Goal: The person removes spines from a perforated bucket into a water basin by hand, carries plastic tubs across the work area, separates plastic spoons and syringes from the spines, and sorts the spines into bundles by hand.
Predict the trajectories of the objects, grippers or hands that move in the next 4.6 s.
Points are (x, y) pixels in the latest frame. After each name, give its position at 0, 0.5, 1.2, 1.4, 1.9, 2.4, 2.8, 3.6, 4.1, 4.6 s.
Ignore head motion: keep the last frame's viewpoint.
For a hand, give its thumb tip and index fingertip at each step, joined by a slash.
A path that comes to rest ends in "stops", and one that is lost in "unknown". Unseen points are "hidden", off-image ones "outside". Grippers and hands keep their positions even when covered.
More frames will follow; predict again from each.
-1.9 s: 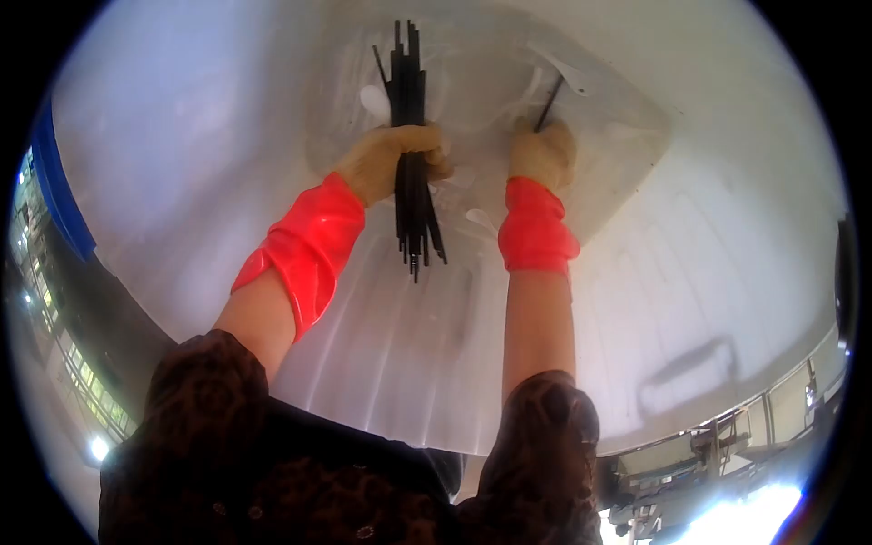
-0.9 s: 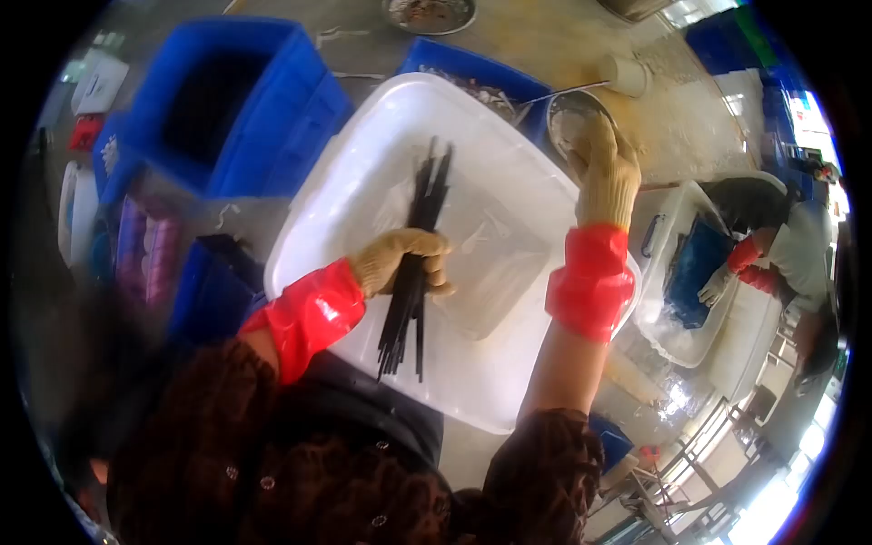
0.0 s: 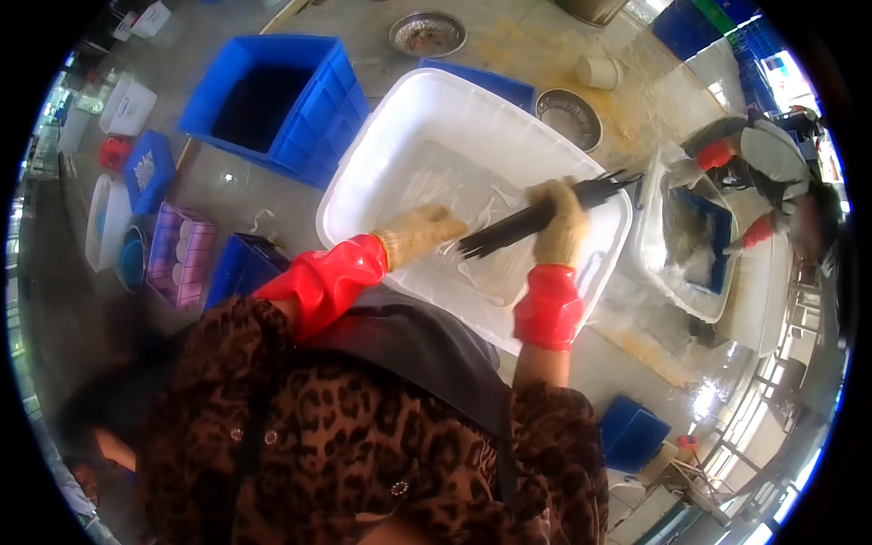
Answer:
small bundle of black sticks: (542, 215) (494, 269) (249, 164) (237, 168) (194, 76) hidden hidden hidden hidden hidden
white plastic tub with blue handles: (470, 211) (470, 211) (470, 211) (470, 211) (470, 211) (478, 202) (484, 200) (547, 384) (572, 462) (572, 483)
left hand: (458, 244)/(452, 249) (409, 236)/(394, 251) (262, 141)/(267, 148) (250, 156)/(257, 159) (208, 66)/(208, 68) (303, 126)/(300, 122) (329, 153)/(328, 148) (540, 472)/(543, 455) (572, 522)/(567, 505) (632, 505)/(640, 494)
right hand: (553, 194)/(556, 187) (482, 275)/(480, 267) (268, 81)/(279, 75) (246, 92)/(251, 103) (357, 151)/(349, 167) (432, 272)/(437, 286) (433, 272)/(433, 289) (493, 491)/(481, 482) (607, 505)/(612, 503) outside

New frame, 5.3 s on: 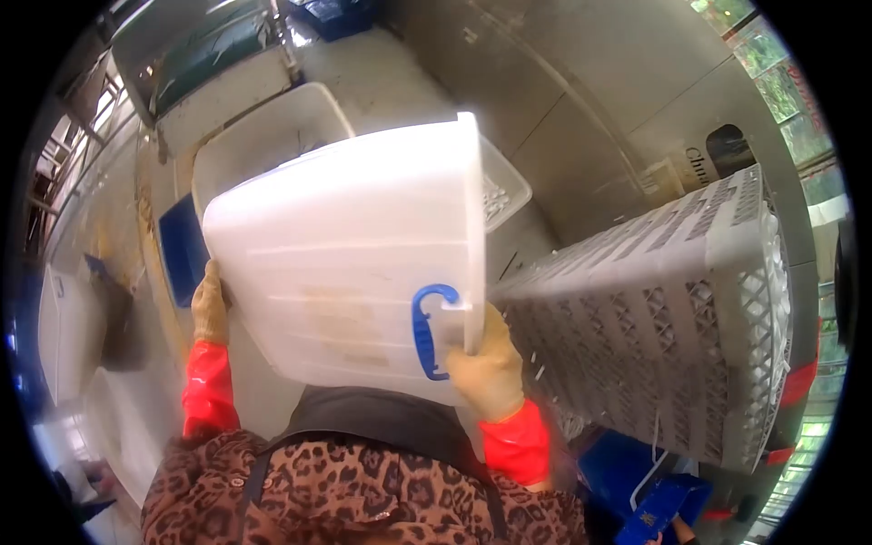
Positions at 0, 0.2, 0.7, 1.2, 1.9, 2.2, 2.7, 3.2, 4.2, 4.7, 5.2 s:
white plastic tub with blue handles: (357, 259) (426, 183) (464, 121) (464, 104) (444, 213) (395, 275) (266, 395) (255, 478) (251, 509) (202, 455) (167, 344)
left hand: (211, 260)/(224, 287) (273, 145)/(288, 158) (459, 64)/(434, 71) (465, 52)/(443, 61) (344, 163)/(342, 179) (258, 273)/(265, 282) (200, 488)/(215, 489) outside outside (201, 525)/(221, 528) (169, 366)/(182, 373)
right hand: (459, 351)/(467, 308) (530, 257)/(532, 242) (551, 268)/(562, 267) (550, 215)/(557, 213) (548, 272)/(549, 257) (470, 325)/(473, 311) (239, 460)/(223, 434) (218, 535)/(193, 526) (197, 538)/(188, 520) (170, 434)/(171, 414) (270, 219)/(290, 222)

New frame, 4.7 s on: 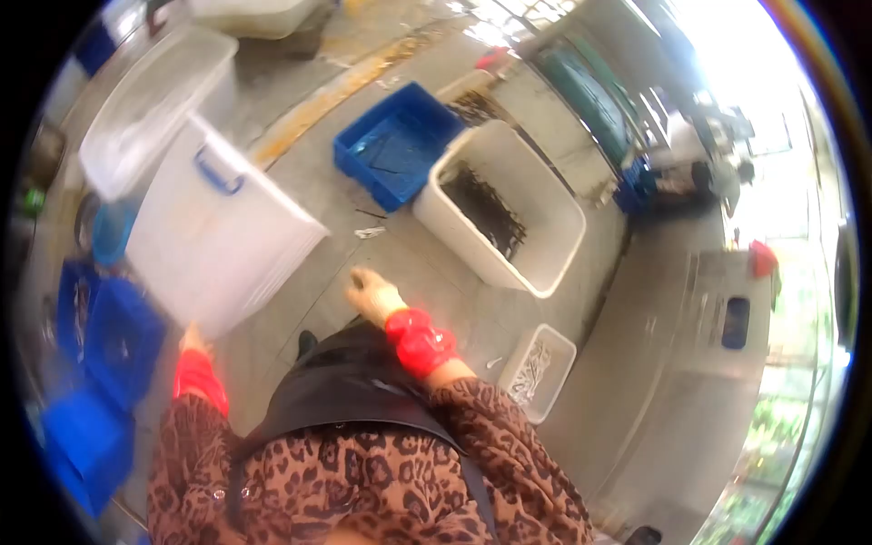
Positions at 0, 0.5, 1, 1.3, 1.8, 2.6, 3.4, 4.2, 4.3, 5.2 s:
white plastic tub with blue handles: (218, 232) (333, 163) stops
large bunch of black sticks: (484, 208) (484, 208) (484, 208) (484, 208) (484, 208) (475, 211) (479, 212) (452, 224) (454, 224) (478, 214)
left hand: (193, 321)/(197, 337) (422, 269)/(416, 283) (478, 139)/(474, 149) (482, 149)/(482, 153) (474, 183)/(463, 181) (467, 202)/(466, 197) (468, 199)/(459, 198) (449, 193)/(448, 199) (452, 194)/(450, 199) (485, 213)/(480, 213)
right hand: (349, 293)/(357, 275) (548, 313)/(543, 321) (544, 253)/(536, 257) (547, 245)/(543, 253) (525, 223)/(525, 230) (490, 209)/(488, 212) (508, 210)/(513, 210) (463, 225)/(462, 222) (463, 225)/(461, 223) (473, 227)/(476, 221)

